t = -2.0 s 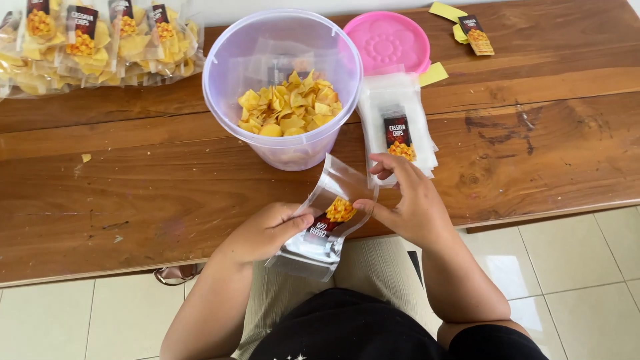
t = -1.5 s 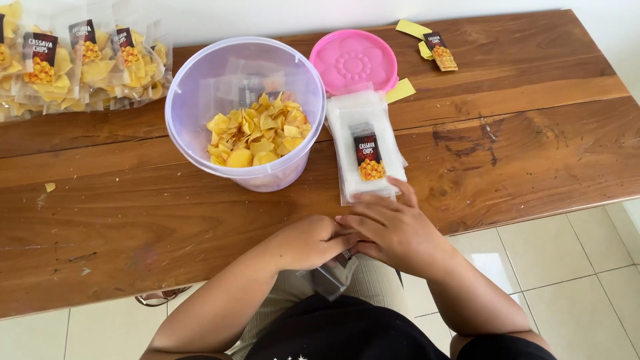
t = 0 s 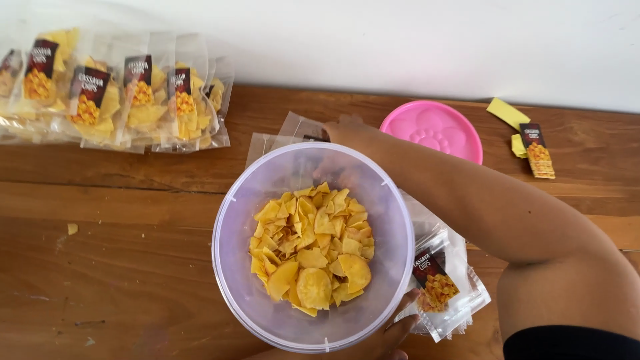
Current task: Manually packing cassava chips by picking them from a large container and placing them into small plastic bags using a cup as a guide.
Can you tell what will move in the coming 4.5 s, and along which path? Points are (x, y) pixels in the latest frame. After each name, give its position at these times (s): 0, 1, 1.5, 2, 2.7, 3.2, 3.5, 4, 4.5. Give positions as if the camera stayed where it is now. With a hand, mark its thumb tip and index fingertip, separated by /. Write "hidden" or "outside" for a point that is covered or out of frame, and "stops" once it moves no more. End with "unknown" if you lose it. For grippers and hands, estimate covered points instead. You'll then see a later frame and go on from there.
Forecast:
clear cassava chips zip pouch: (312, 145) (540, 249) (448, 287) (435, 283) outside outside outside outside (395, 318)
clear cassava chips pouch: (275, 165) (481, 158) (421, 227) (421, 223) (434, 259) stops
left hand: outside/(419, 318) (415, 333)/(418, 272) (403, 296)/(383, 245) (409, 242)/(373, 207) outside outside outside/(371, 353) (376, 343)/(359, 349) (343, 322)/(351, 279)
right hand: (317, 174)/(324, 132) (551, 201)/(563, 204) (449, 242)/(460, 239) (440, 250)/(476, 224) outside outside outside/(381, 335) (404, 323)/(379, 303) (368, 299)/(357, 307)

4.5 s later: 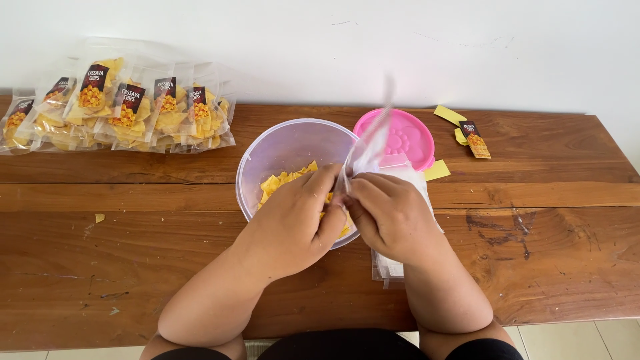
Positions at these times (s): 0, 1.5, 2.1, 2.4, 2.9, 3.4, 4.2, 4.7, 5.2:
clear cassava chips zip pouch: (365, 150) (236, 200) (256, 191) (272, 188) (273, 176) (289, 179) (374, 226) (356, 298) (343, 302)
left hand: (338, 202)/(341, 182) (357, 257)/(322, 154) (338, 242)/(295, 141) (364, 243)/(342, 146) (280, 208)/(281, 131) (276, 198)/(275, 124) (95, 249)/(174, 107) (381, 353)/(393, 253) (338, 340)/(370, 263)
right hand: (354, 193)/(346, 203) (335, 213)/(354, 211) (357, 327)/(321, 219) (356, 304)/(334, 214) (354, 299)/(344, 203) (334, 279)/(352, 196) (465, 303)/(417, 231) outside/(366, 298) outside/(369, 313)

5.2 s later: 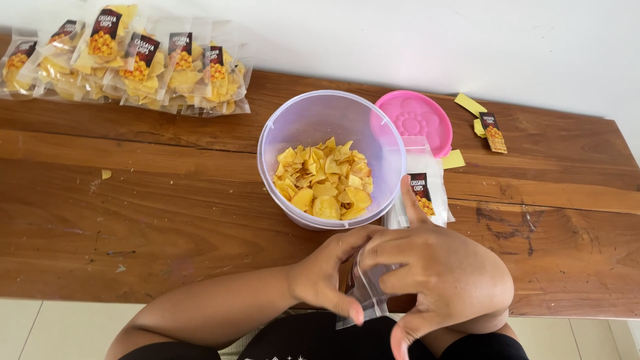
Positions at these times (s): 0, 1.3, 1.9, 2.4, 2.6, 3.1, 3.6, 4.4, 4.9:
clear cassava chips zip pouch: (368, 285) (343, 261) (346, 275) (348, 275) (345, 271) (339, 264) (336, 262) (339, 257) (338, 257)
small bunch of yellow cassava chips: hidden hidden hidden hidden hidden hidden (347, 180) (363, 177) (365, 176)
left hand: (361, 322)/(395, 248) (336, 252)/(380, 245) (318, 282)/(378, 267) (319, 278)/(382, 267) (315, 279)/(386, 267) (307, 266)/(383, 258) (304, 262)/(382, 259) (305, 252)/(382, 258) (307, 249)/(383, 256)
right hand: (394, 355)/(393, 298) (359, 271)/(380, 274) (344, 230)/(339, 188) (322, 219)/(299, 186) (334, 220)/(308, 194) (368, 209)/(334, 197) (344, 206)/(337, 175) (356, 203)/(353, 159) (357, 195)/(364, 149)

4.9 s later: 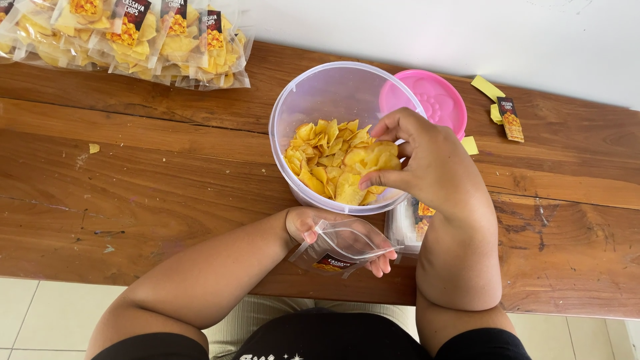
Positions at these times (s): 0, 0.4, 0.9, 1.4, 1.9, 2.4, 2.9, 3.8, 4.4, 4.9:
clear cassava chips zip pouch: (342, 249) (344, 247) (336, 256) (336, 253) (333, 250) (337, 249) (340, 247) (344, 271) (341, 253) (340, 256)
small bunch of yellow cassava chips: (376, 162) (387, 179) (387, 218) (376, 220) (381, 228) (367, 225) (359, 234) hidden hidden hidden
large oval cassava chip: hidden hidden (352, 183) (352, 183) (352, 183) (352, 183) (352, 183) (367, 186) (379, 189) (349, 253)
left hand: (309, 239)/(391, 250) (316, 238)/(392, 249) (319, 238)/(391, 246) (319, 235)/(392, 243) (316, 229)/(389, 241) (317, 230)/(387, 236) (315, 230)/(390, 236) (318, 281)/(383, 286) (325, 255)/(388, 250) (334, 267)/(373, 261)
right hand: (366, 182)/(376, 132) (381, 198)/(374, 164) (392, 231)/(368, 200) (393, 227)/(385, 218) (393, 231)/(389, 225) (377, 220)/(373, 217) (382, 218)/(375, 224) (348, 207)/(347, 177) (398, 195)/(411, 179) (363, 250)/(369, 238)

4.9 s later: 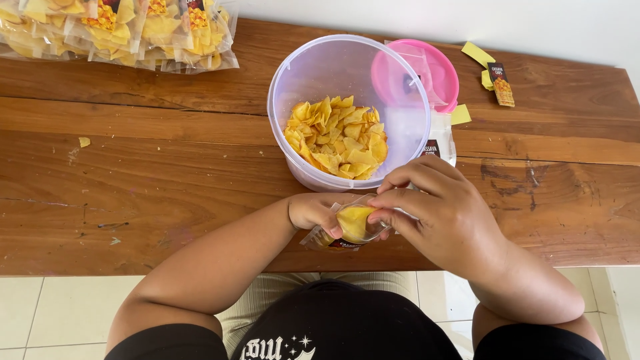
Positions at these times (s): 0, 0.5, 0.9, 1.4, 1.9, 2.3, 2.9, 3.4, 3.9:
clear cassava chips zip pouch: (345, 226) (360, 247) (363, 248) (357, 245) (361, 251) (359, 236) (357, 229) (352, 223) (347, 225)
large oval cassava chip: (355, 221) (352, 228) (350, 232) (347, 237) (351, 250) (354, 237) (353, 232) stops
handful of yellow cassava chips: hidden hidden hidden hidden hidden hidden hidden (329, 133) (376, 110)
left hand: (340, 237)/(377, 229) (348, 256)/(359, 249) (345, 259)/(364, 258) (348, 258)/(372, 251) (332, 269)/(399, 250) (329, 252)/(397, 232) (329, 246)/(397, 225) (327, 237)/(396, 221) (326, 229)/(396, 217)
right hand: (369, 217)/(374, 206) (364, 238)/(369, 254) (360, 250)/(368, 260) (364, 264)/(372, 273) (314, 153)/(324, 138) (326, 167)/(320, 153) (334, 170)/(317, 160) (336, 150)/(320, 128) (365, 128)/(363, 102)

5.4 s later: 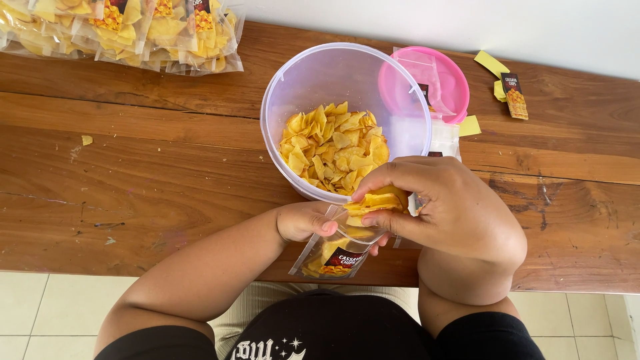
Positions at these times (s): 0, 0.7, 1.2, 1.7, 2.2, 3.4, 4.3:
clear cassava chips zip pouch: (338, 248) (337, 247) (336, 246) (336, 245) (338, 237) (345, 271) (291, 317)
handful of yellow cassava chips: (377, 203) (374, 202) (366, 211) (360, 211) (353, 224) (345, 263) (296, 285)
left hand: (334, 228)/(385, 231) (334, 228)/(383, 232) (328, 224)/(377, 234) (329, 226)/(391, 221) (324, 240)/(385, 234) (349, 232)/(390, 240) (315, 302)/(315, 275)
right hand: (365, 216)/(359, 200) (364, 213)/(348, 195) (360, 209)/(360, 200) (359, 200)/(367, 197) (384, 150)/(395, 140) (360, 265)/(365, 250) (306, 286)/(322, 274)

